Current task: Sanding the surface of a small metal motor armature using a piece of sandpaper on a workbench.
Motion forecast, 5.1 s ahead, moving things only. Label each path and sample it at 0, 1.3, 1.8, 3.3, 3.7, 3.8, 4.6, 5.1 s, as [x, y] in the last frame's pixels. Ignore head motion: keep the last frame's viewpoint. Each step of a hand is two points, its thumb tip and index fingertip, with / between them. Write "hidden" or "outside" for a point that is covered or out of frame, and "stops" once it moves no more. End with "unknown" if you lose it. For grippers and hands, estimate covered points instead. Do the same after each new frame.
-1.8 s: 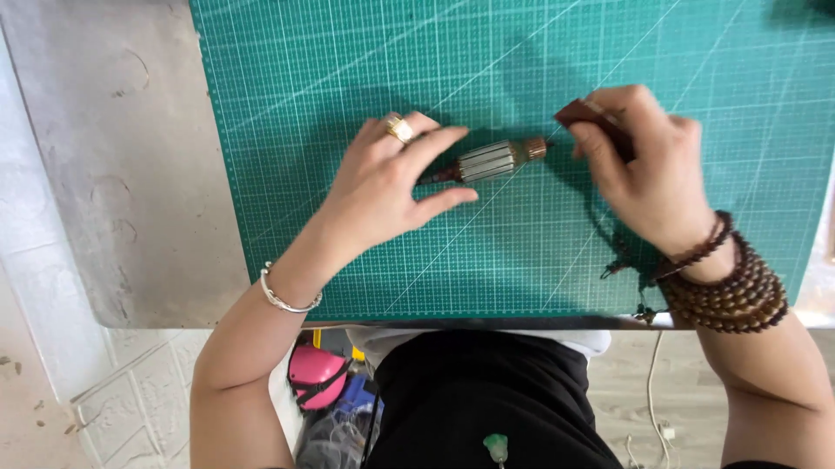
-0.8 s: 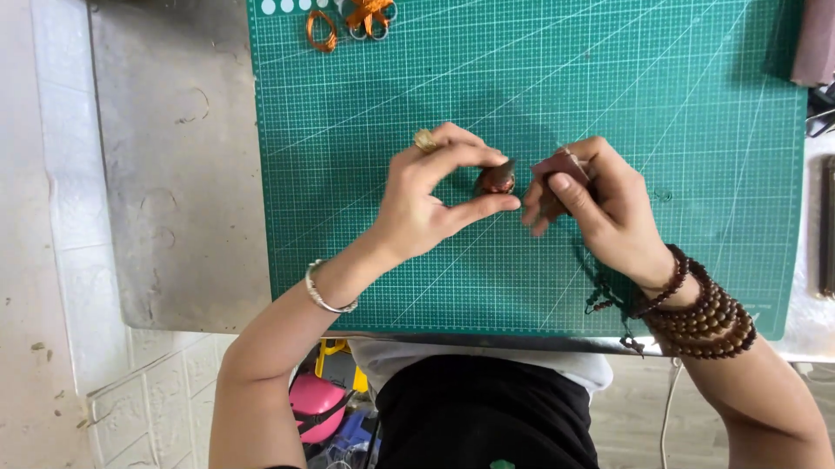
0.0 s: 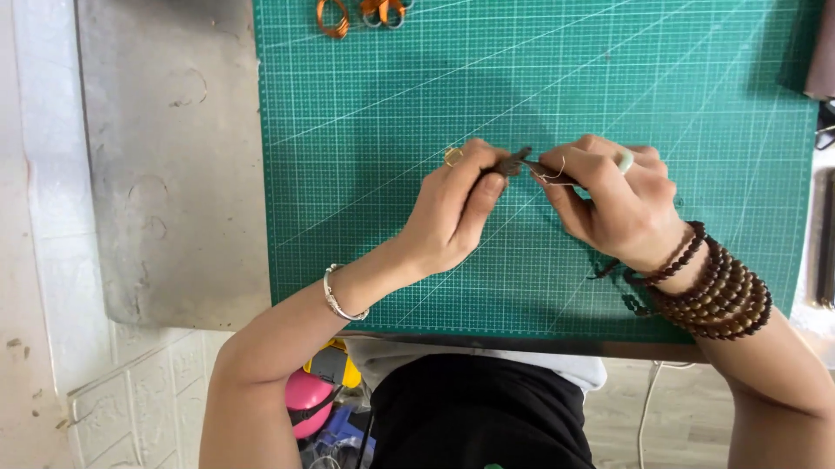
metal motor armature: [502, 168] [490, 216] [486, 221] [489, 224] [487, 223] [488, 219] [496, 224] [503, 220]
folded brown sandpaper: [553, 175] [532, 184] [531, 182] [525, 190] [529, 187] [529, 184] [566, 197] [526, 250]
left hand: [496, 176]/[519, 171] [490, 176]/[522, 208] [491, 174]/[522, 215] [492, 179]/[521, 220] [491, 177]/[521, 216] [492, 175]/[521, 214] [485, 216]/[507, 238] [487, 221]/[516, 229]
right hand: [547, 163]/[545, 162] [536, 177]/[532, 178] [543, 169]/[535, 173] [535, 188]/[537, 188] [543, 180]/[539, 183] [544, 188]/[537, 185] [560, 190]/[557, 184] [524, 246]/[542, 223]

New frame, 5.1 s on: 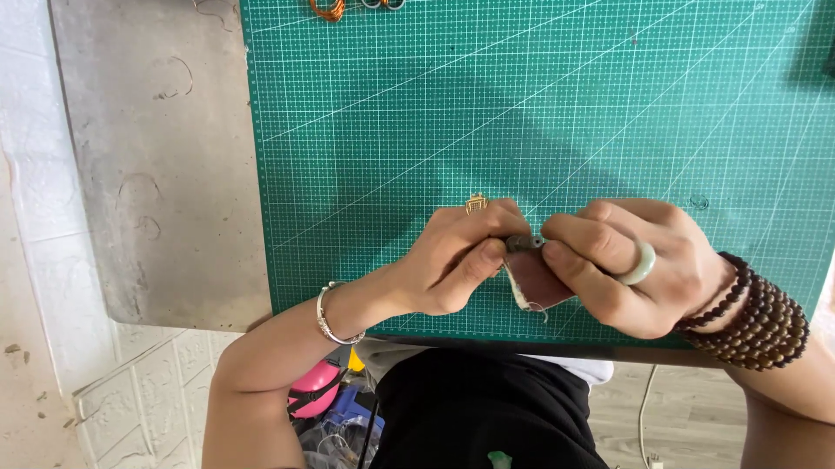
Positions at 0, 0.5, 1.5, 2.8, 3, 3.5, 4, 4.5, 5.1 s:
metal motor armature: [513, 245] [506, 232] [498, 234] [500, 229] [501, 228] [494, 243] [500, 236] [500, 226] [495, 226]
folded brown sandpaper: [538, 278] [561, 214] [535, 223] [615, 179] [548, 232] [521, 227] [522, 211] [522, 205] [530, 206]
left hand: [496, 250]/[527, 250] [496, 224]/[520, 240] [491, 218]/[518, 234] [487, 229]/[514, 237] [488, 227]/[514, 237] [486, 224]/[519, 219] [494, 215]/[519, 219] [492, 209]/[516, 217] [491, 208]/[514, 215]
right hand: [535, 271]/[556, 251] [541, 229]/[556, 207] [556, 202]/[550, 206] [596, 207]/[640, 151] [554, 227]/[551, 196] [538, 213]/[542, 201] [553, 199]/[547, 191] [544, 201]/[542, 186] [550, 200]/[547, 184]

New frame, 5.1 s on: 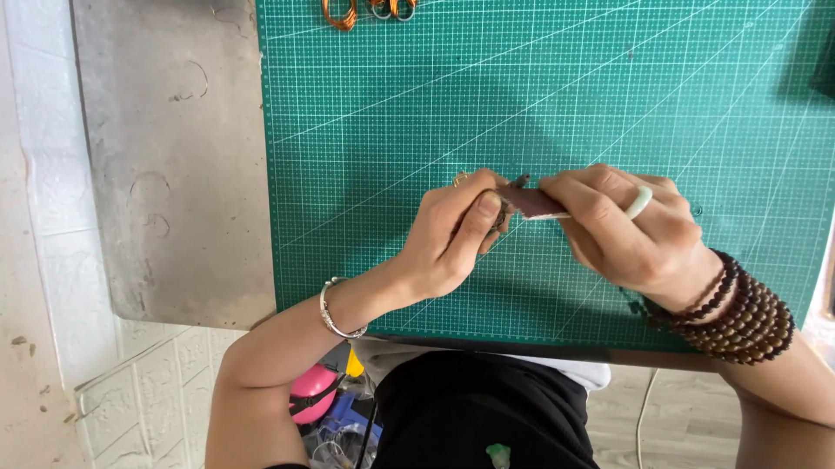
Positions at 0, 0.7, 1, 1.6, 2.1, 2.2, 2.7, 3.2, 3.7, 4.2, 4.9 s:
metal motor armature: [500, 221] [504, 227] [505, 221] [515, 206] [489, 204] [488, 202] [485, 208] stops
folded brown sandpaper: [534, 203] [551, 241] [545, 246] [559, 211] [578, 193] [589, 185] [567, 193] [565, 199] [564, 195] [565, 199] [565, 205]
left hand: [496, 203]/[518, 213] [491, 227]/[519, 231] [494, 230]/[520, 225] [508, 217]/[524, 217] [504, 203]/[518, 202] [504, 200]/[517, 201] [511, 207]/[513, 199] [510, 209]/[507, 201] [513, 204]/[505, 201] [514, 205]/[501, 203] [511, 202]/[495, 205]
right hand: [553, 198]/[550, 182] [552, 214]/[555, 221] [516, 241]/[530, 225] [539, 207]/[558, 203] [553, 188]/[576, 194] [561, 181]/[582, 191] [539, 189]/[561, 189] [539, 188]/[571, 198] [537, 189]/[567, 199] [538, 191]/[567, 200] [541, 189]/[573, 208]

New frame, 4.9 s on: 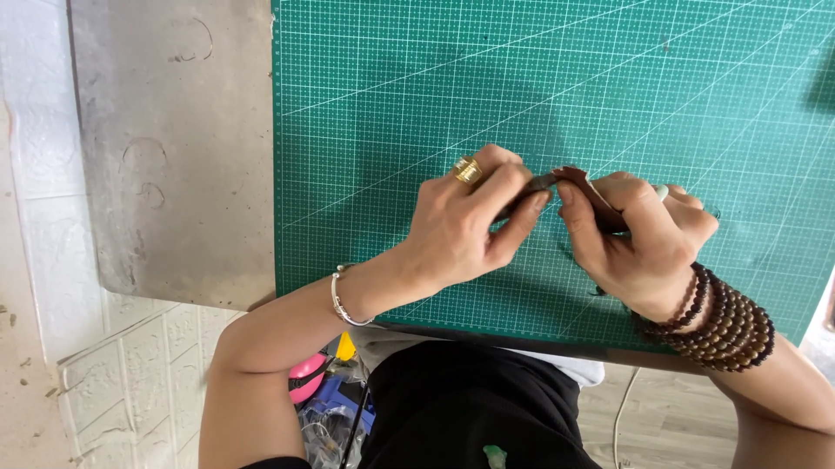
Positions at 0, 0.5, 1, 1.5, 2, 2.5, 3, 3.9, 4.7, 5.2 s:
metal motor armature: [514, 202] [516, 203] [514, 209] [514, 203] [511, 204] [516, 210] [511, 218] [504, 202] [516, 200] [519, 192]
folded brown sandpaper: [592, 199] [591, 200] [591, 201] [590, 198] [618, 208] [568, 248] [555, 240] [583, 182] [568, 190] [568, 188]
left hand: [542, 193]/[523, 195] [545, 198]/[528, 196] [542, 206]/[529, 201] [539, 202]/[533, 197] [530, 207]/[535, 201] [528, 221]/[540, 201] [526, 222]/[537, 205] [534, 196]/[537, 182] [536, 195]/[528, 191] [536, 191]/[526, 174]
right hand: [568, 181]/[600, 203] [571, 180]/[598, 206] [569, 183]/[595, 206] [568, 184]/[594, 204] [597, 210]/[616, 194] [590, 273]/[596, 241] [584, 240]/[585, 220] [570, 190]/[588, 196] [562, 186]/[580, 198] [563, 185]/[577, 196]

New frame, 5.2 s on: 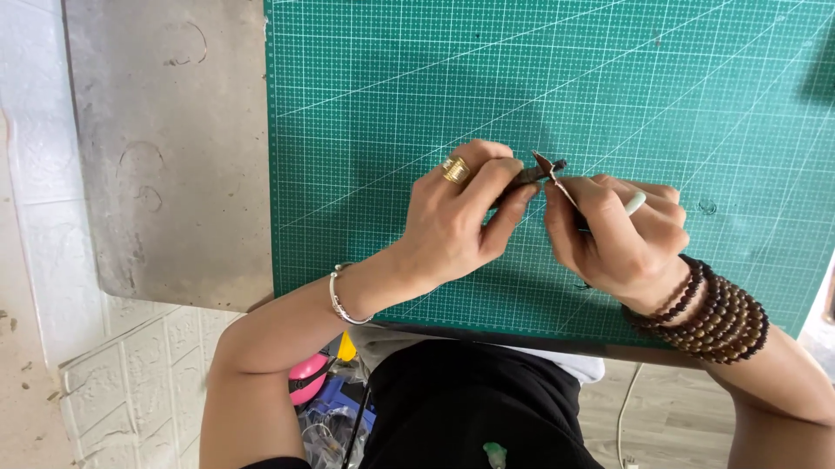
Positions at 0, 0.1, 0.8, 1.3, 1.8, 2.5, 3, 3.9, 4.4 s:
metal motor armature: [509, 189] [508, 187] [508, 190] [509, 191] [502, 189] [504, 195] [513, 207] [509, 237] [501, 222]
folded brown sandpaper: [558, 184] [558, 184] [558, 184] [557, 183] [556, 181] [619, 196] [605, 209] [538, 233] [556, 202]
left hand: [525, 187]/[516, 170] [525, 185]/[514, 169] [529, 184]/[517, 168] [529, 190]/[528, 183] [525, 184]/[529, 183] [513, 203]/[522, 186] [505, 217]/[537, 204] [515, 209]/[535, 233] [508, 190]/[531, 225]
right hand: [554, 181]/[568, 192] [552, 183]/[567, 193] [553, 179]/[568, 192] [564, 177]/[563, 192] [560, 177]/[561, 191] [603, 194]/[622, 185] [636, 192]/[613, 197] [566, 226]/[553, 207] [568, 195]/[569, 182]

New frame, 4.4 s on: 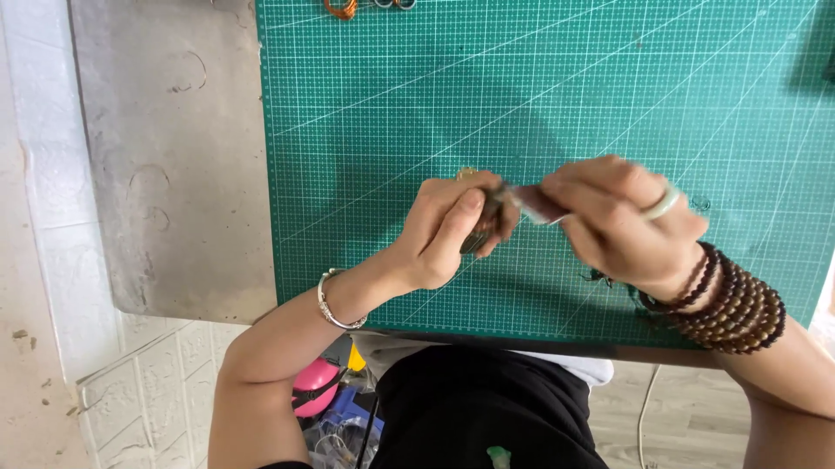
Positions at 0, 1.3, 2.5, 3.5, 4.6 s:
metal motor armature: [481, 227] [484, 172] [455, 166] [472, 173] [485, 176]
folded brown sandpaper: [539, 205] [549, 151] [530, 150] [547, 140] [507, 157]
left hand: [483, 196]/[513, 228] [508, 177]/[514, 152] [506, 164]/[492, 165] [515, 173]/[512, 170] [524, 177]/[537, 150]
right hand: [551, 197]/[550, 184] [536, 153]/[555, 157] [529, 161]/[524, 167] [546, 155]/[547, 168] [535, 153]/[532, 159]

